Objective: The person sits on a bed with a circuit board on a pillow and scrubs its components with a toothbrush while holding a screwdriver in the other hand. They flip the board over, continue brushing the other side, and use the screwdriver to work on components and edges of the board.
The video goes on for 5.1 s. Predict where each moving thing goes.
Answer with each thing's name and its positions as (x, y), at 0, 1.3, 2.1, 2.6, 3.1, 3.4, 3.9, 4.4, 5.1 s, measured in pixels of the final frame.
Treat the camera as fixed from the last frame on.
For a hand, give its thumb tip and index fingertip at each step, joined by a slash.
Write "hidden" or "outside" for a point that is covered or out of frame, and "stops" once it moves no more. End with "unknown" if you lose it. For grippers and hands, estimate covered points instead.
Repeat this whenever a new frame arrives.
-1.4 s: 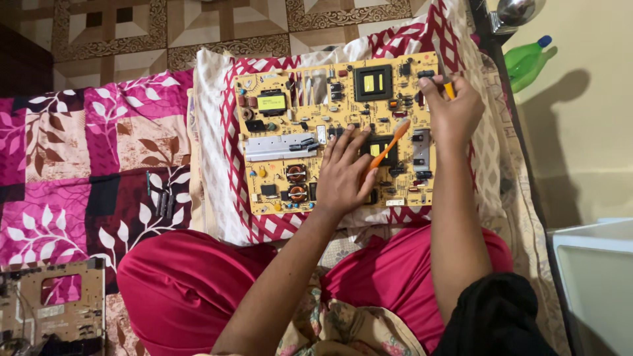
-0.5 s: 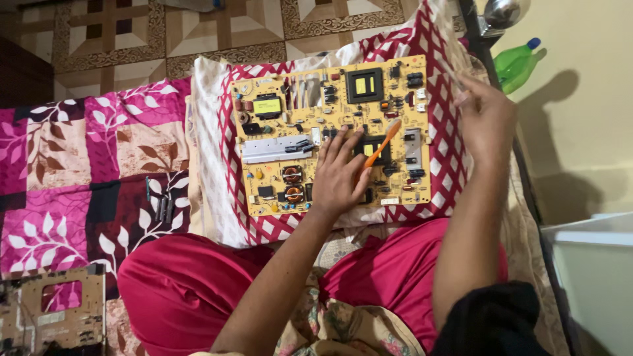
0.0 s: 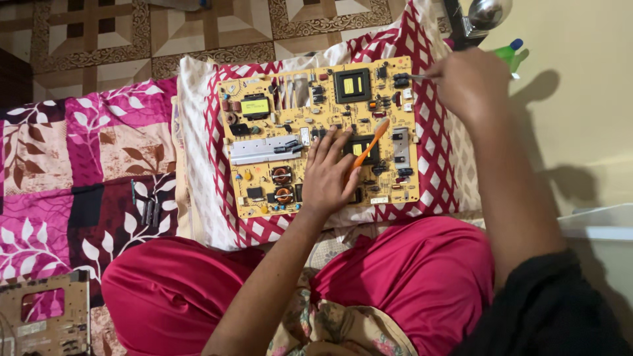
yellow-handled screwdriver: (431, 76) (417, 79) (424, 75) (410, 75) (393, 67) (414, 68) (397, 69) (390, 73) (388, 71)
right hand: (439, 84)/(428, 78) (397, 89)/(411, 71) (402, 83)/(417, 76) (401, 80)/(407, 73) (408, 70)/(407, 69) (405, 90)/(421, 74) (400, 76)/(413, 68) (394, 78)/(404, 68) (403, 77)/(418, 81)

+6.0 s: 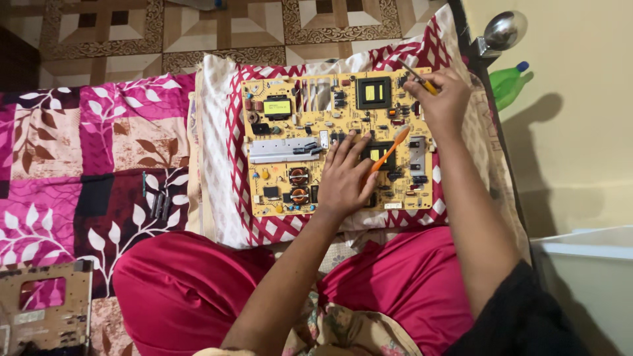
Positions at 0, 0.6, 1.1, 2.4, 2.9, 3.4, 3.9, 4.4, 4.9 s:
right hand: (405, 86)/(415, 80) (405, 87)/(413, 67) (406, 84)/(413, 70) (404, 83)/(415, 76) (404, 83)/(415, 79) (407, 85)/(413, 77) (402, 80)/(420, 82) (413, 80)/(415, 75) (412, 81)/(415, 72)

